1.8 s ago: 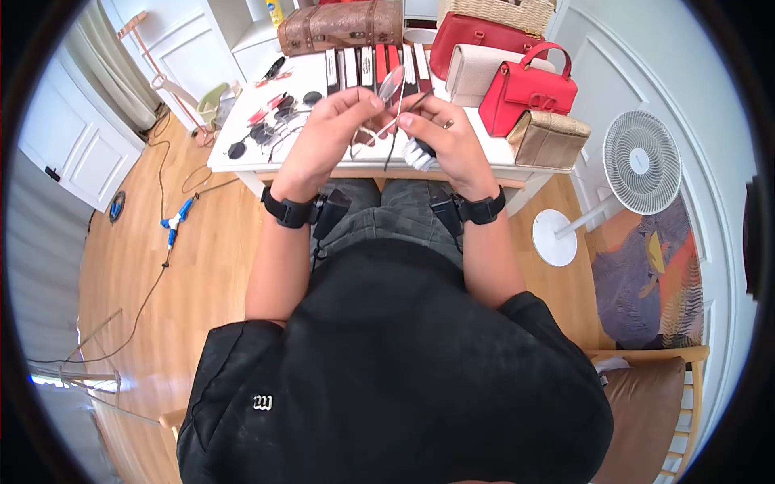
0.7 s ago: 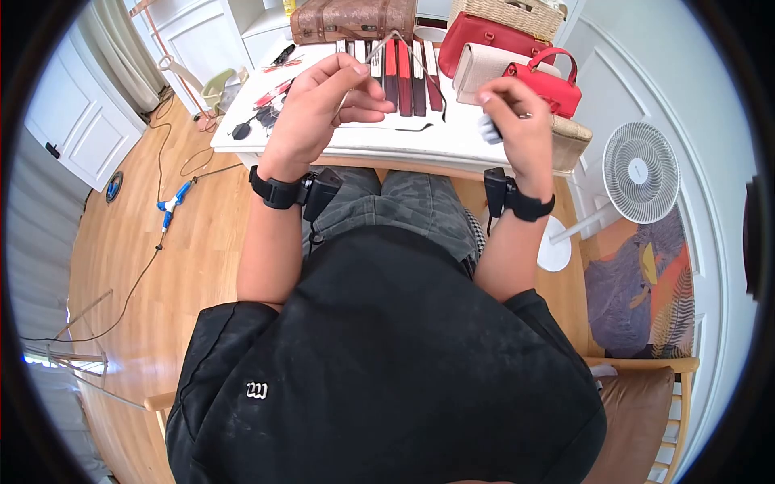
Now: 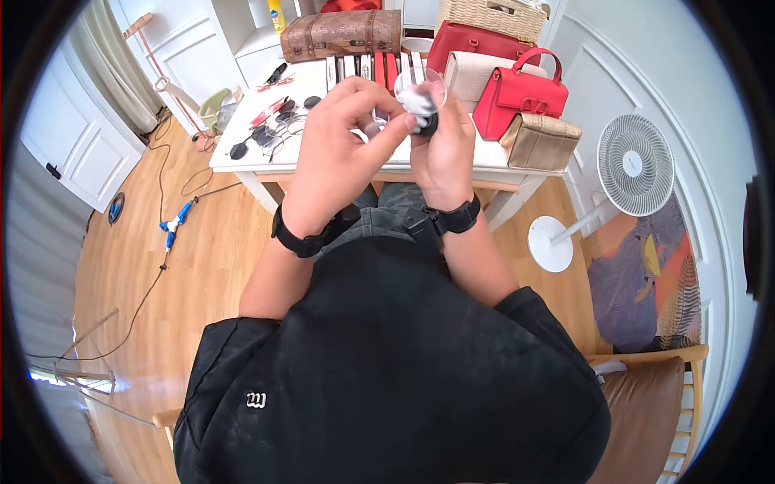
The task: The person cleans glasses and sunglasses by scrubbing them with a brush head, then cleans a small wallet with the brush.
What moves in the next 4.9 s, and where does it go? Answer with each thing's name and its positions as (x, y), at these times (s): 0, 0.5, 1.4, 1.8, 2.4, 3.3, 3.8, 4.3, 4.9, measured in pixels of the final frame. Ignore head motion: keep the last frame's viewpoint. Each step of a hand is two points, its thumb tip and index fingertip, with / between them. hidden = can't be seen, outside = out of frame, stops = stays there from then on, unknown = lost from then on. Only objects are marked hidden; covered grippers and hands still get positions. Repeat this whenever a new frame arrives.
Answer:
round black brush head with white bristles: (423, 115) (441, 106) (430, 95) (421, 90) (423, 94) (446, 95) (440, 96) (432, 97) (426, 98)
left hand: (411, 124)/(399, 119) (420, 117)/(412, 115) (408, 109)/(403, 113) (401, 104)/(396, 109) (405, 107)/(403, 108) (409, 111)/(405, 114) stops
right hand: (443, 89)/(422, 88) (480, 93)/(438, 79) (462, 92)/(422, 75) (448, 90)/(426, 64) (452, 96)/(422, 74) (472, 107)/(443, 70) (470, 104)/(436, 70) (469, 105)/(425, 76) (463, 110)/(427, 74)

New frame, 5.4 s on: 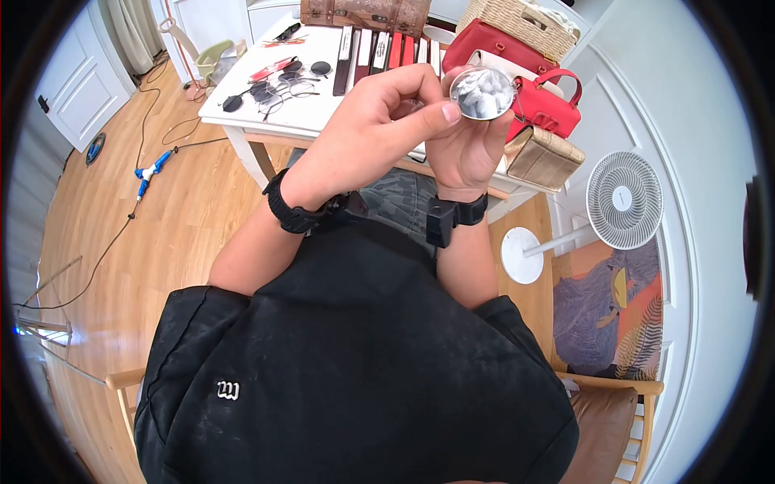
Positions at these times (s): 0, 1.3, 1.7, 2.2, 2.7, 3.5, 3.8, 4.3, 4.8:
round black brush head with white bristles: (484, 96) (440, 83) (406, 100) (406, 97) (383, 96) (400, 92) (399, 95) (405, 98) (482, 75)
clear-lens wire-frame glasses: (453, 104) (419, 55) (403, 46) (407, 51) (375, 50) (397, 47) (400, 48) (398, 47) (405, 74)
left hand: (457, 115)/(441, 124) (417, 65)/(422, 74) (388, 49)/(412, 57) (390, 51)/(428, 45) (353, 48)/(375, 56) (377, 48)/(400, 58) (384, 50)/(408, 60) (383, 53)/(411, 59) (412, 78)/(421, 80)
right hand: (518, 124)/(480, 68) (468, 94)/(460, 58) (416, 106)/(411, 70) (435, 97)/(420, 80) (402, 103)/(395, 76) (405, 104)/(403, 95) (409, 112)/(406, 100) (420, 116)/(415, 108) (495, 97)/(499, 95)

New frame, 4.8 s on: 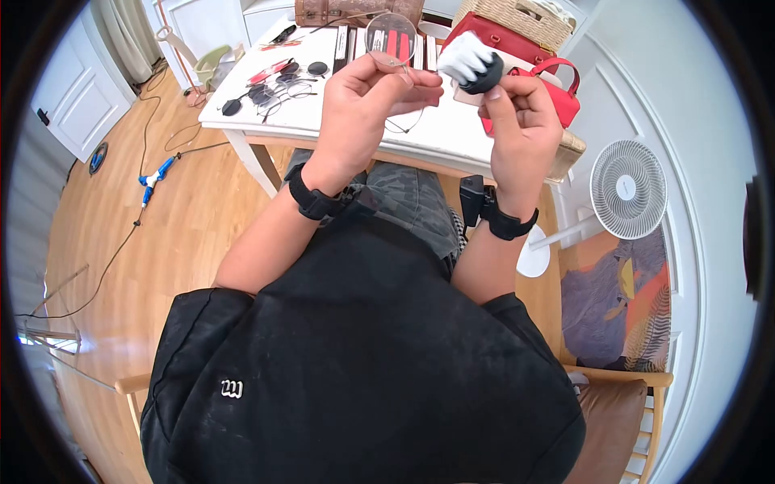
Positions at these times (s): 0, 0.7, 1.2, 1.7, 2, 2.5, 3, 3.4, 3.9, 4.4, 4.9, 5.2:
round black brush head with white bristles: (473, 65) (465, 74) (471, 74) (465, 78) (468, 76) (476, 74) (467, 79) (470, 83) (478, 99) (414, 106) stops
clear-lens wire-frame glasses: (396, 69) (435, 85) (436, 86) (434, 87) (434, 87) (438, 91) (435, 87) (437, 92) (430, 81) (380, 68) stops
left hand: (403, 72)/(412, 74) (430, 99)/(432, 102) (432, 99)/(430, 102) (432, 100)/(430, 103) (432, 99)/(430, 103) (436, 104)/(434, 107) (430, 101)/(429, 106) (437, 105)/(435, 110) (431, 95)/(435, 99) (380, 67)/(395, 86) stops
right hand: (488, 87)/(491, 85) (491, 89)/(494, 99) (496, 86)/(500, 100) (491, 90)/(497, 113) (502, 81)/(497, 110) (505, 86)/(502, 97) (493, 91)/(498, 112) (499, 94)/(500, 117) (510, 94)/(511, 105) (434, 104)/(450, 105) (428, 111)/(438, 103) (421, 109)/(456, 128)

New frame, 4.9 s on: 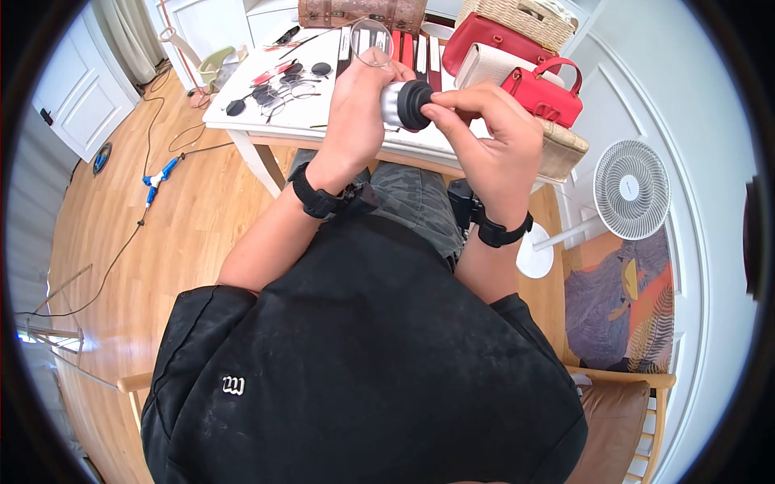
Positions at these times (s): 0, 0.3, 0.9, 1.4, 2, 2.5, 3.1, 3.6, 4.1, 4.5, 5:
round black brush head with white bristles: (408, 105) (412, 110) (411, 114) (410, 105) (416, 120) (407, 122) (463, 83) (403, 133) (399, 115) (418, 51) (403, 60)
clear-lens wire-frame glasses: (381, 70) (383, 71) (385, 70) (380, 66) (385, 71) (389, 72) (384, 72) (377, 72) (396, 103) (367, 88) (361, 81)
left hand: (385, 67)/(397, 85) (388, 66)/(399, 83) (391, 66)/(402, 82) (387, 62)/(398, 77) (391, 66)/(402, 76) (395, 70)/(407, 85) (389, 69)/(402, 85) (380, 67)/(383, 74) (390, 86)/(393, 91) (361, 77)/(356, 80) (359, 73)/(353, 69)
right hand: (430, 110)/(440, 102) (423, 108)/(458, 127) (409, 139)/(445, 123) (400, 128)/(419, 83) (419, 143)/(421, 97) (405, 146)/(408, 96) (459, 99)/(476, 65) (418, 126)/(388, 113) (407, 117)/(386, 99) (426, 42)/(414, 43) (410, 46)/(402, 53)

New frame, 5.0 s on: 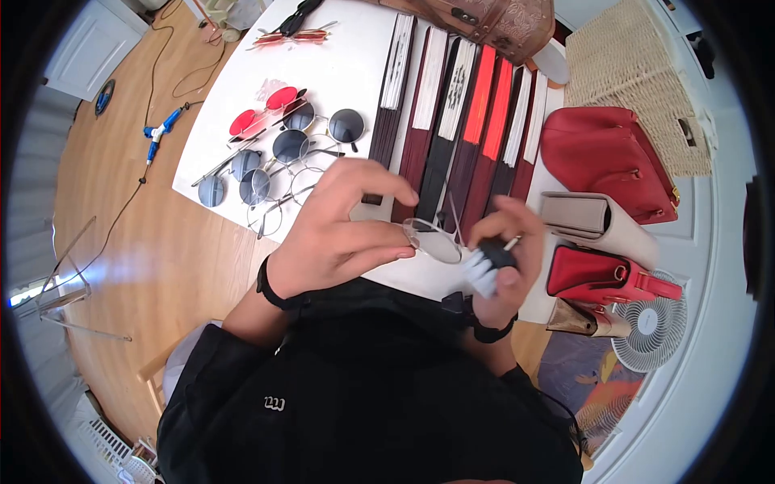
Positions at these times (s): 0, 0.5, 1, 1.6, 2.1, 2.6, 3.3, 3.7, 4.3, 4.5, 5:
round black brush head with white bristles: (490, 263) (453, 283) (458, 295) (446, 293) (446, 293) (444, 293) (458, 280) (505, 301) (490, 469) outside (518, 475)
clear-lens wire-frame glasses: (409, 235) (411, 231) (300, 81) (285, 72) stops
red oval sunglasses with gold frame: (292, 39) (292, 39) (292, 39) (292, 39) (292, 38) (306, 44) (334, 20) (436, 235) (452, 428) (460, 420) (451, 398)
left hand: (406, 258)/(397, 243) (406, 259)/(401, 247) (287, 89)/(284, 60) (281, 51)/(282, 44) (265, 51)/(260, 39) (297, 52)/(294, 43) (336, 28)/(335, 13) (433, 257)/(432, 247) (434, 464)/(434, 458) (443, 464)/(446, 450) (447, 430)/(470, 437)
right hand: (514, 273)/(497, 192) (453, 291)/(433, 235) (451, 300)/(440, 252) (439, 297)/(434, 257) (437, 298)/(435, 261) (437, 295)/(433, 263) (454, 288)/(450, 248) (477, 313)/(527, 294) (467, 459)/(510, 477) (493, 483)/outside (493, 476)/(549, 473)

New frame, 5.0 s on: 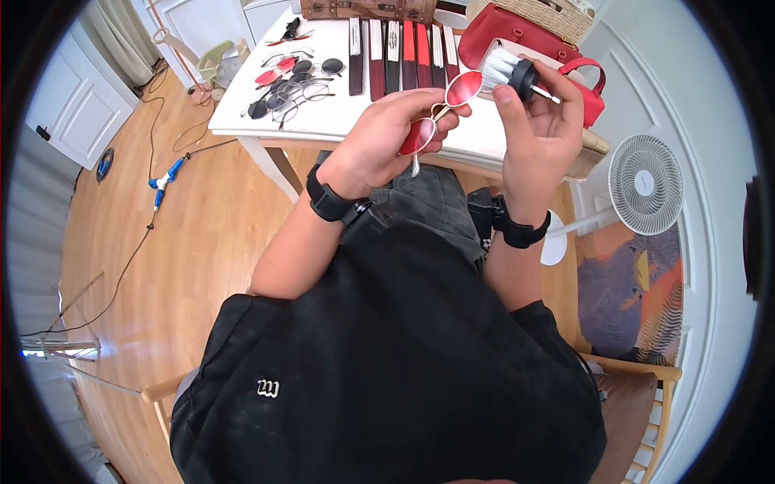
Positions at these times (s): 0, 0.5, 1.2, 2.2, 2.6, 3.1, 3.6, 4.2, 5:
round black brush head with white bristles: (513, 75) (517, 92) (480, 128) (515, 96) (499, 123) (483, 136) (471, 118) (474, 135) (457, 131)
red oval sunglasses with gold frame: (440, 111) (432, 94) (448, 93) (465, 98) (472, 114) (461, 107) (449, 94) (318, 50) (292, 49)
left hand: (435, 88)/(470, 114) (430, 72)/(437, 99) (433, 72)/(448, 70) (453, 86)/(464, 84) (469, 112)/(473, 113) (460, 103)/(468, 96) (439, 82)/(451, 80) (313, 47)/(325, 45) (290, 51)/(291, 54)
right hand: (499, 89)/(535, 63) (507, 110)/(547, 74) (469, 160)/(496, 104) (503, 121)/(537, 78) (487, 147)/(510, 107) (467, 163)/(490, 116) (451, 140)/(487, 99) (462, 159)/(474, 116) (451, 154)/(454, 118)

